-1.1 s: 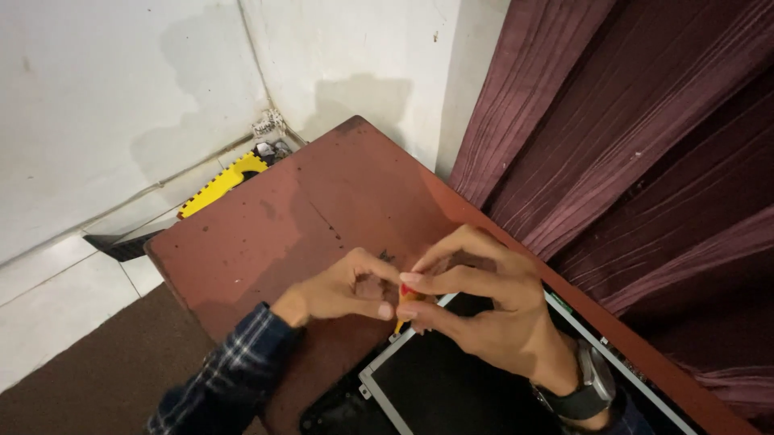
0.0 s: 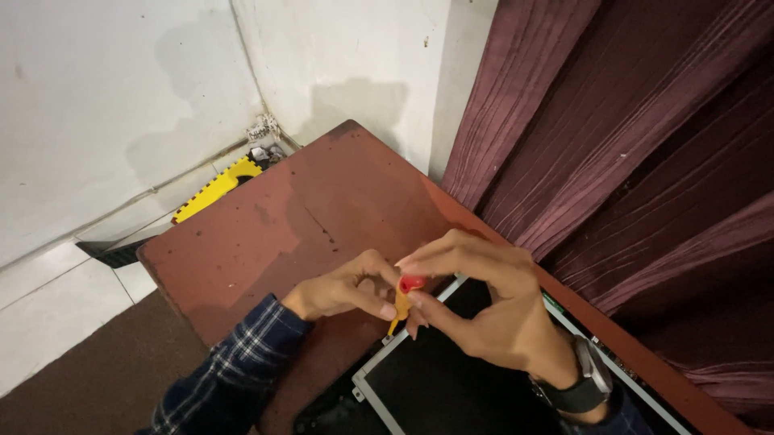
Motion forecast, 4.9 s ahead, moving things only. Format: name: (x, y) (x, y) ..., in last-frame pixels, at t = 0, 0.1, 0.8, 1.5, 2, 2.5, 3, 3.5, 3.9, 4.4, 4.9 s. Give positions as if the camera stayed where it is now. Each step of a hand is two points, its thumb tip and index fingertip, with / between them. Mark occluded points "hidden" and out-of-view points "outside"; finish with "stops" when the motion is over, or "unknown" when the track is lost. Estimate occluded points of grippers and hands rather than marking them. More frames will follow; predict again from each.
left hand: (398, 317)/(418, 319) (400, 320)/(419, 317) (403, 309)/(421, 304) (402, 304)/(420, 303) (399, 334)/(401, 315) (402, 322)/(413, 308) (395, 303)/(409, 301) (403, 322)/(409, 306) (396, 303)/(409, 304) (403, 330)/(410, 307) (402, 326)/(410, 313)
right hand: (406, 291)/(403, 276) (409, 290)/(402, 268) (407, 283)/(404, 271) (408, 288)/(409, 280) (388, 304)/(403, 294) (408, 291)/(401, 286) (403, 292)/(393, 267) (389, 296)/(392, 285) (407, 287)/(394, 277) (397, 297)/(394, 276) (389, 311)/(404, 300)

